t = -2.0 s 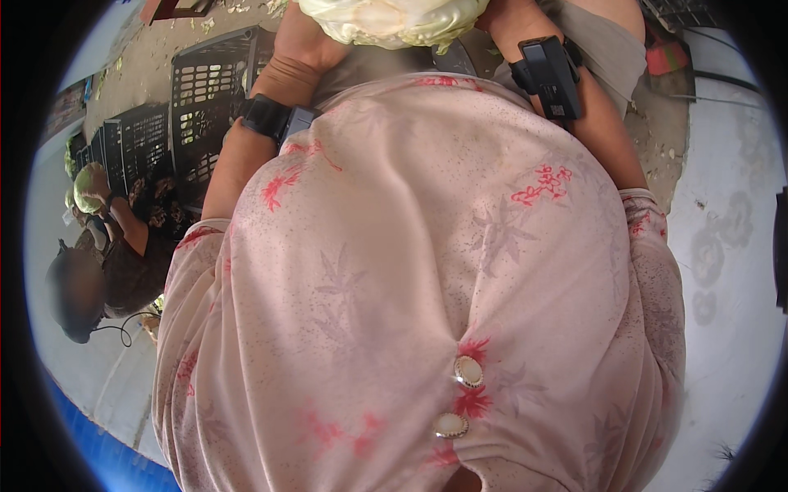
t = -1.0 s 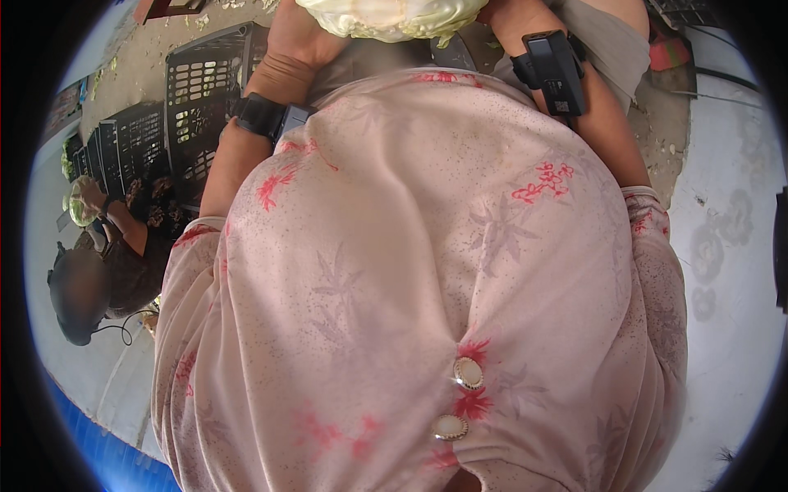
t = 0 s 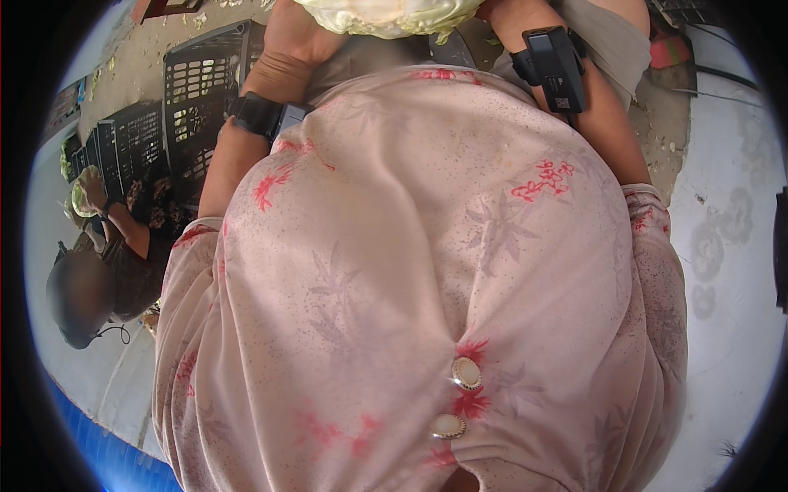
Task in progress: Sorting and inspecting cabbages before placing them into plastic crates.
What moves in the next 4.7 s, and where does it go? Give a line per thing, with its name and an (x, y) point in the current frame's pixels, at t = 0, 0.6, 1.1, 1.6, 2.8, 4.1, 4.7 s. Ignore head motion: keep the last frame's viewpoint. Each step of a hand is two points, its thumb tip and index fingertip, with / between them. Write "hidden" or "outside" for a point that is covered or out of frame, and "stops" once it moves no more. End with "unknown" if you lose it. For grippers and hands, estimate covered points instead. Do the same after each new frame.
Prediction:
pale green cabbage: (388, 14) (384, 13) (382, 13) (386, 15) (379, 13) (380, 13) (372, 15)

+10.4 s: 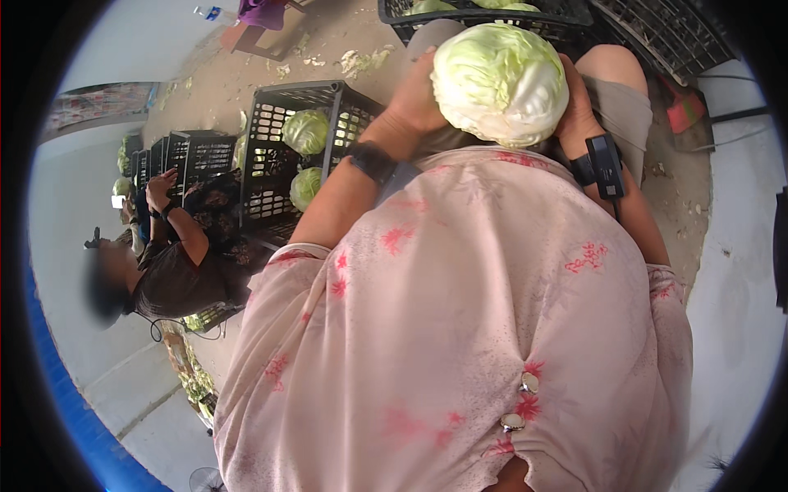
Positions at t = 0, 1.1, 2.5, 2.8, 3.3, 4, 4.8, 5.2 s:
pale green cabbage: (500, 85) (493, 98) outside outside stops
left hand: (446, 50)/(486, 55) (432, 58)/(474, 60) outside outside outside (417, 36)/(442, 33) (337, 193)/(316, 189) (337, 211)/(336, 209)
right hand: (562, 56)/(530, 58) (522, 69)/(504, 69) outside outside outside (490, 30)/(485, 33) (485, 80)/(484, 82) (472, 104)/(473, 105)

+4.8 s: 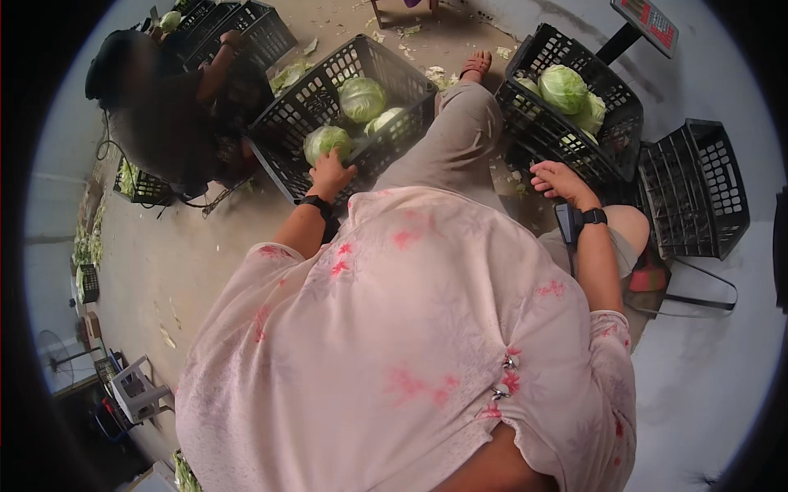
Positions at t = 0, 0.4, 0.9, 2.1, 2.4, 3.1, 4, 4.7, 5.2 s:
pale green cabbage: (326, 145) (326, 145) (326, 145) (344, 182) (362, 174) (367, 167) (364, 173) (364, 171) (362, 160)
black plastic crate: (341, 121) (341, 124) (346, 145) (351, 121) stops
left hand: (353, 168)/(336, 152) (338, 183)/(337, 181) (366, 218)/(361, 218) (332, 177)/(311, 189) (342, 169)/(337, 178) (341, 150)/(350, 164) (349, 157)/(356, 176) (340, 163)/(355, 174) (333, 153)/(348, 159)
right hand: (536, 171)/(531, 172) (513, 181)/(510, 182) (512, 184)/(507, 183) (523, 209)/(519, 207) (524, 210)/(521, 208) (523, 218)/(520, 216) (520, 219)/(517, 217) (514, 220)/(510, 219) (510, 210)/(506, 208)

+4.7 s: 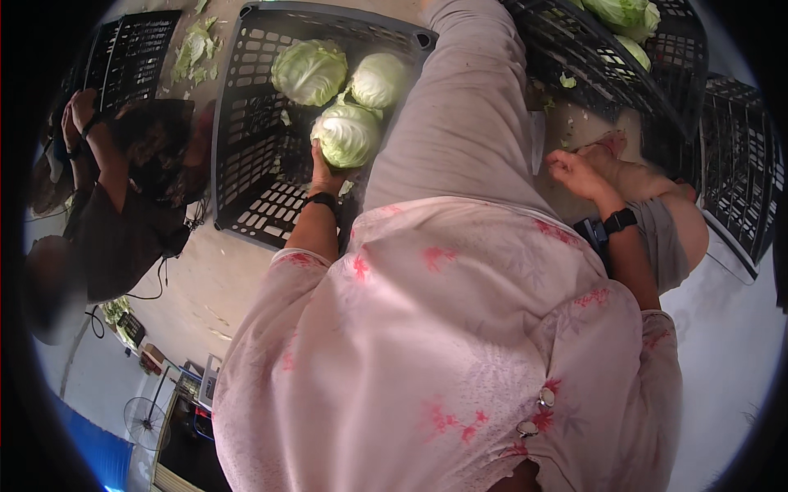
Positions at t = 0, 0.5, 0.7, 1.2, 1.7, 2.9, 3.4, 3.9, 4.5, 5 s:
pale green cabbage: (346, 135) (337, 129) (319, 130) (287, 117) (511, 150) (534, 224) (534, 231) (497, 214) (491, 230) (491, 237)
left hand: (313, 137)/(336, 132) (298, 137)/(320, 124) (275, 147)/(302, 128) (233, 145)/(272, 99) (446, 118)/(463, 99) (491, 117)/(531, 121) (483, 161)/(535, 176) (504, 162)/(547, 183) (510, 170)/(549, 193) (510, 173)/(548, 198)
right hand: (551, 171)/(545, 163) (548, 166)/(541, 157) (542, 160)/(537, 151) (540, 129)/(521, 106) (599, 148)/(544, 107) (654, 204)/(604, 200) (638, 224)/(598, 193) (606, 208)/(570, 177) (595, 221)/(573, 192) (623, 260)/(594, 223)

